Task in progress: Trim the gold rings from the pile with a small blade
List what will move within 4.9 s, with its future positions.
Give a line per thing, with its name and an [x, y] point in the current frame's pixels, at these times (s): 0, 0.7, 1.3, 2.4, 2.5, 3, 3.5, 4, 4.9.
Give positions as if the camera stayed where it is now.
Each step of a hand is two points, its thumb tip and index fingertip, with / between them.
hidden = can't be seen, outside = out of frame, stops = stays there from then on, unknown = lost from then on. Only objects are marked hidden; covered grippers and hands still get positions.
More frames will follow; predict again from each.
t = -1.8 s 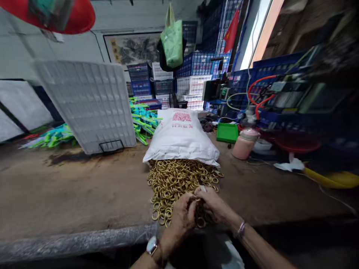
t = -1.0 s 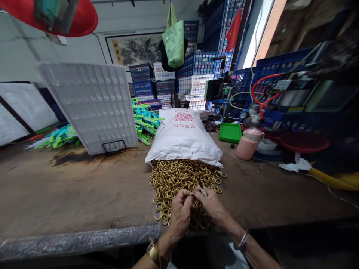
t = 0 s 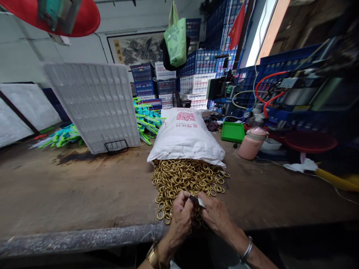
small blade with white-wrapped handle: [198, 201] [201, 193] [200, 194] [199, 191] [199, 191] [198, 190] [198, 193] [198, 193] [197, 195]
gold ring: [191, 200] [192, 197] [189, 199] [188, 201] [187, 202] [187, 204] [187, 203] [188, 205] [183, 201]
left hand: [194, 196]/[193, 202] [189, 195]/[190, 202] [185, 194]/[186, 203] [187, 198]/[188, 199] [186, 197]/[187, 200] [185, 198]/[186, 201] [185, 200]/[186, 205] [186, 206]/[184, 205] [186, 202]/[182, 198]
right hand: [207, 208]/[198, 204] [194, 190]/[197, 202] [191, 194]/[194, 201] [188, 194]/[193, 203] [188, 194]/[194, 204] [188, 193]/[194, 203] [188, 197]/[191, 201] [187, 197]/[189, 202] [186, 201]/[186, 198]

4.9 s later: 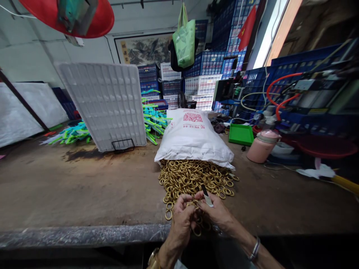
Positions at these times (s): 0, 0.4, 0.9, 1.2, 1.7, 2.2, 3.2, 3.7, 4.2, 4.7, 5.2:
small blade with white-wrapped handle: [207, 197] [208, 197] [208, 196] [206, 199] [207, 196] [206, 199] [231, 189] [230, 191] [222, 193] [211, 194] [210, 198]
gold ring: hidden hidden hidden hidden hidden hidden hidden hidden [213, 191] [203, 204] [200, 206]
left hand: [197, 203]/[192, 199] [198, 204]/[194, 201] [198, 203]/[193, 200] [196, 205]/[193, 201] [191, 202]/[189, 199] [194, 206]/[190, 201] [179, 204]/[179, 215] unknown
right hand: [196, 202]/[196, 200] [197, 201]/[196, 199] [197, 198]/[196, 202] [195, 201]/[196, 206] [196, 201]/[194, 204] [194, 201]/[195, 206] [228, 189]/[227, 190] [231, 192]/[226, 187] [213, 190]/[212, 191] [203, 203]/[203, 202] [200, 197]/[203, 206]

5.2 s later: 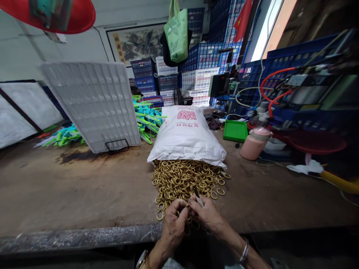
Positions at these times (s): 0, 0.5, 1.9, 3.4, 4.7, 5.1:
small blade with white-wrapped handle: [199, 199] [199, 199] [227, 188] [199, 213] [221, 193] [217, 193]
left hand: [188, 208]/[191, 213] [188, 205]/[191, 214] [182, 205]/[187, 217] [191, 220]/[193, 227] [213, 267]/outside [199, 268]/[198, 248]
right hand: [189, 199]/[192, 206] [189, 199]/[191, 206] [227, 191]/[224, 191] [189, 211]/[194, 221] [221, 194]/[219, 195] [218, 196]/[215, 193]

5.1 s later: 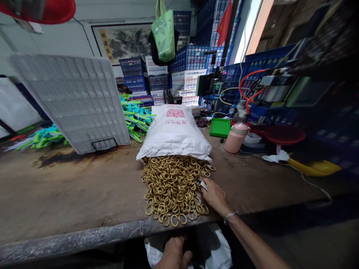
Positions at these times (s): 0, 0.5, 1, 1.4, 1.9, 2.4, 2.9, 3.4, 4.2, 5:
small blade with white-wrapped handle: [203, 185] [200, 206] [196, 207] [190, 215] [189, 213] [181, 223] [215, 199] [205, 201] [190, 214] [189, 213]
gold ring: hidden [191, 216] [183, 220] [180, 219] [179, 221] [172, 223] hidden hidden hidden hidden
left hand: [187, 257]/[187, 238] [187, 220]/[191, 212] [179, 220]/[186, 219] [179, 223]/[182, 229] [178, 219]/[180, 227] [175, 219]/[175, 226] [175, 223]/[180, 231] [175, 222]/[179, 229] [180, 215]/[181, 224] [180, 216]/[180, 228]
right hand: [204, 187]/[202, 185] [192, 210]/[195, 214] [187, 210]/[189, 217] [180, 213]/[187, 222] [180, 209]/[183, 219] [189, 231]/[179, 227] [215, 201]/[214, 206] [209, 204]/[208, 205] [183, 212]/[184, 216] [181, 212]/[185, 220]

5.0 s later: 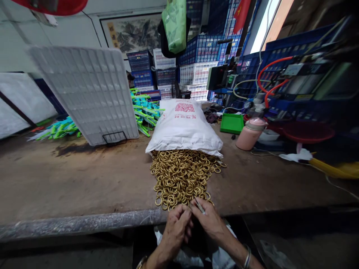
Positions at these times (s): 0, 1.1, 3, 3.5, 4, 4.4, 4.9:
small blade with white-wrapped handle: [200, 206] [191, 209] [215, 203] [210, 195] [211, 196] [204, 206] [202, 209]
gold ring: [190, 207] [184, 212] hidden hidden hidden hidden hidden
right hand: [191, 204]/[195, 212] [202, 216]/[192, 211] [209, 200]/[208, 205] [209, 197]/[204, 195] [204, 194]/[203, 196] [195, 205]/[196, 211] [193, 206]/[196, 216]

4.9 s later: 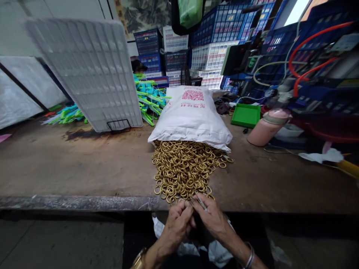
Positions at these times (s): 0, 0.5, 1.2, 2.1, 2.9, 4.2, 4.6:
small blade with white-wrapped handle: [201, 203] [198, 209] [220, 192] [207, 204] [207, 204] [214, 194] [199, 208]
left hand: [192, 203]/[193, 218] [190, 203]/[190, 214] [192, 209]/[193, 213] [197, 198]/[197, 208] [193, 201]/[193, 210] [196, 212]/[197, 219] [192, 203]/[192, 209]
right hand: [192, 198]/[194, 208] [203, 215]/[196, 214] [217, 193]/[220, 199] [202, 201]/[203, 206] [200, 201]/[201, 209] [219, 198]/[215, 198] [199, 207]/[197, 209]

